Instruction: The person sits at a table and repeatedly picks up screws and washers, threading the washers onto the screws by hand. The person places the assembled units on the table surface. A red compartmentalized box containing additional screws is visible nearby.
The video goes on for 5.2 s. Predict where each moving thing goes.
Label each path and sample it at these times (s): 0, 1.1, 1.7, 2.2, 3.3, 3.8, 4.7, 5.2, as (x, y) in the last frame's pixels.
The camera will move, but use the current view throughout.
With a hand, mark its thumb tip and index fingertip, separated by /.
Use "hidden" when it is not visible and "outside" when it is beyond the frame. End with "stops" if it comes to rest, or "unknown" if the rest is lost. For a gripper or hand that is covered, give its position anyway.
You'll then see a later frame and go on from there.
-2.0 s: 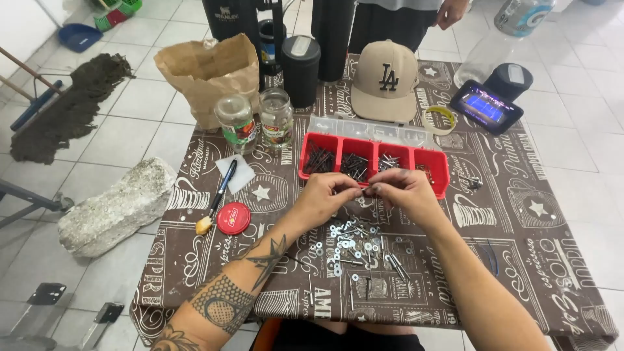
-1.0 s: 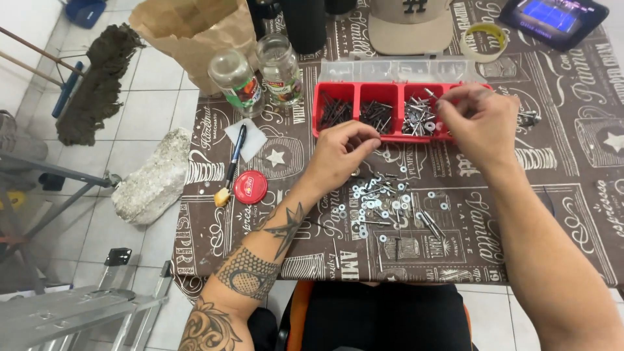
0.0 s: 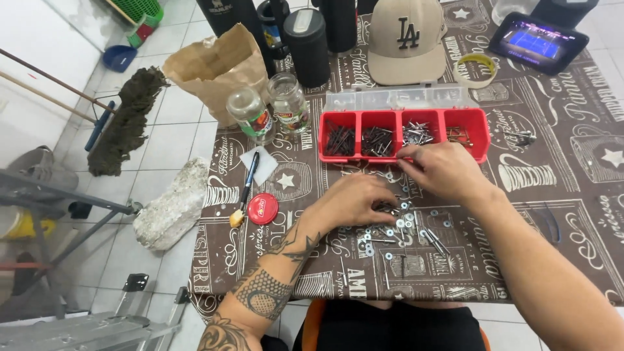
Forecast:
small metal screw: hidden (384, 164) (384, 165) (416, 137) hidden hidden hidden hidden
left hand: (397, 221)/(397, 205) (378, 168)/(385, 168) (379, 169)/(384, 175) (394, 218)/(395, 210) (373, 176)/(370, 177) (363, 201)/(370, 195) (371, 200)/(369, 185) (365, 197)/(368, 192)
right hand: (401, 166)/(405, 161) (395, 169)/(389, 164) (391, 170)/(387, 162) (422, 143)/(417, 134) (397, 166)/(389, 127) (380, 191)/(374, 184) (396, 159)/(389, 131) (395, 164)/(383, 144)

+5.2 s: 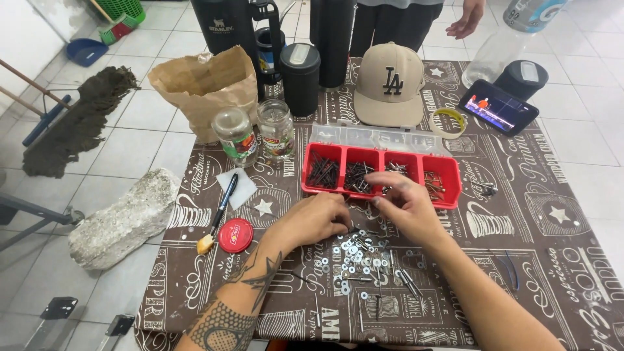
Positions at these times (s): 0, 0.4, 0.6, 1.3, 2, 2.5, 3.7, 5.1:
thin dark screw: hidden hidden hidden hidden hidden (350, 210) (364, 202) hidden
left hand: (343, 233)/(346, 228) (348, 216)/(350, 213) (350, 204)/(357, 198) (354, 211)/(360, 203) (348, 187)/(344, 193) (347, 196)/(340, 201) (358, 205)/(356, 204) (338, 179)/(336, 186)
right hand: (375, 203)/(366, 182) (364, 215)/(356, 203) (358, 223)/(351, 211) (363, 220)/(356, 211) (377, 202)/(375, 164) (362, 222)/(355, 213) (373, 200)/(371, 200) (358, 214)/(355, 208)

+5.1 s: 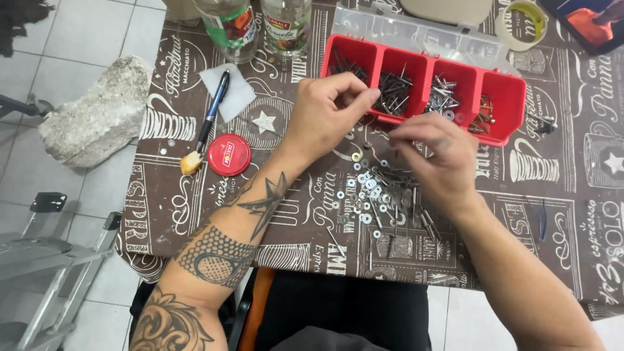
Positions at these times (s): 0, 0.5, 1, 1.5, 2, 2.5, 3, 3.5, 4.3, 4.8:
long silver nail: (332, 237) (332, 237) (378, 169) (419, 107) hidden hidden hidden hidden hidden hidden
thin silver screw: hidden hidden hidden hidden hidden hidden hidden (393, 142) (445, 98) (469, 84)
left hand: (377, 93)/(372, 103) (380, 98)/(373, 108) (385, 104)/(379, 115) (382, 100)/(378, 111) (392, 163)/(390, 152) (385, 167)/(387, 163) (388, 162)/(389, 160) (387, 142)/(392, 142) (387, 139)/(381, 139) (385, 160)/(389, 154)
right hand: (391, 142)/(390, 136) (357, 198)/(336, 199) (340, 237)/(337, 237) (432, 115)/(430, 108) (450, 99)/(454, 88) (419, 122)/(420, 117) (408, 131)/(409, 126) (388, 157)/(398, 153) (439, 106)/(440, 99) (469, 92)/(469, 87)

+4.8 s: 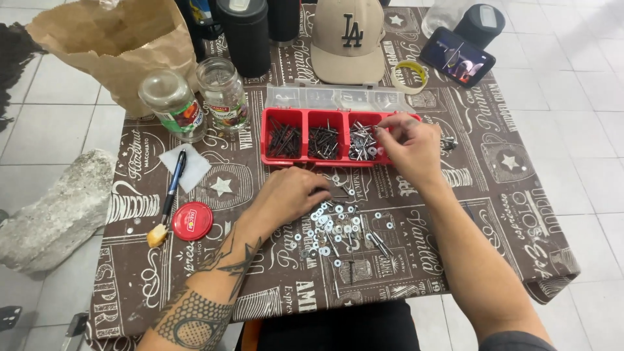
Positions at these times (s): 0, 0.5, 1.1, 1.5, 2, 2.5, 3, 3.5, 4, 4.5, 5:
small silver screw: hidden hidden (331, 172) (334, 174) (368, 136) hidden hidden hidden hidden hidden hidden
left hand: (328, 198)/(331, 192) (326, 212)/(332, 205) (330, 173)/(331, 164) (332, 179)/(336, 168) (326, 182)/(331, 174) (333, 202)/(335, 194) (327, 205)/(328, 201) (326, 169)/(332, 171) (325, 182)/(331, 179) (330, 180)/(333, 175) (330, 168)/(333, 162)
right hand: (377, 133)/(376, 130) (342, 177)/(356, 180) (338, 194)/(341, 188) (334, 177)/(329, 166) (370, 141)/(369, 134) (341, 177)/(351, 175) (333, 186)/(347, 185) (333, 185)/(343, 184) (332, 187)/(330, 182) stops

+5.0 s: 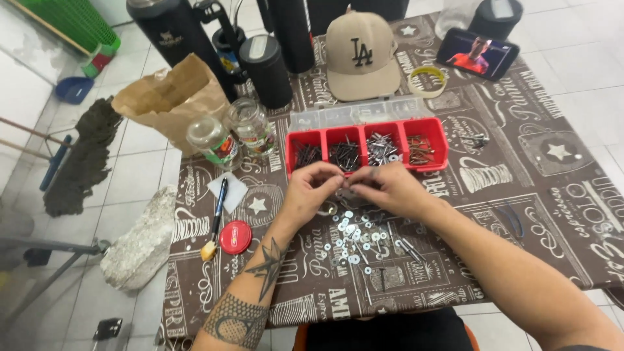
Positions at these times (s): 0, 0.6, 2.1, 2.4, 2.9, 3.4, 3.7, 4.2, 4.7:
thin silver nail: (346, 180) (361, 169) hidden hidden hidden hidden hidden hidden hidden
left hand: (345, 179)/(348, 173) (357, 199)/(357, 191) (345, 179)/(342, 173) (350, 190)/(350, 180) (354, 188)/(353, 180) (351, 189)/(352, 188) (346, 182)/(350, 189) (345, 210)/(348, 204) (342, 209)/(343, 203)
right hand: (352, 196)/(345, 190) (366, 169)/(363, 165) (353, 218)/(354, 206) (356, 196)/(373, 194) (361, 185)/(359, 180) (395, 135)/(390, 126) (390, 144)/(385, 132) (371, 176)/(367, 171) (361, 192)/(358, 185)

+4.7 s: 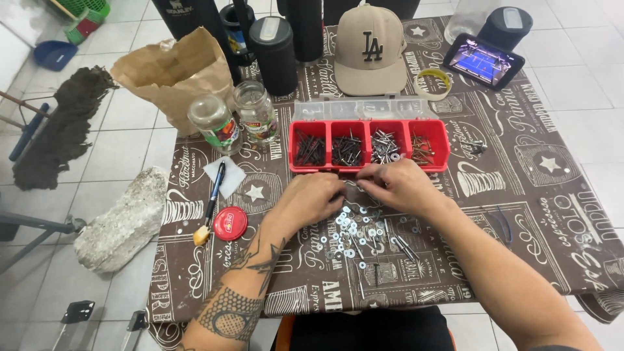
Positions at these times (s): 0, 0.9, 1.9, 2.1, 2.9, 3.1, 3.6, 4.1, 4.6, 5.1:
small brown screw: hidden (352, 181) (356, 181) (357, 177) (439, 126) hidden hidden hidden hidden hidden
left hand: (341, 203)/(342, 198) (352, 191)/(357, 183) (355, 187)/(363, 179) (352, 180)/(358, 174) (356, 186)/(358, 191) (357, 187)/(358, 192) (365, 210)/(369, 200) (360, 194)/(357, 189) (348, 183)/(348, 171) (355, 189)/(355, 178)
right hand: (362, 188)/(359, 181) (355, 192)/(352, 187) (357, 186)/(347, 183) (361, 179)/(349, 173) (452, 125)/(446, 127) (445, 128)/(444, 139) (393, 148)/(402, 155) (376, 200)/(376, 194) (370, 196)/(374, 191) (366, 194)/(359, 187)

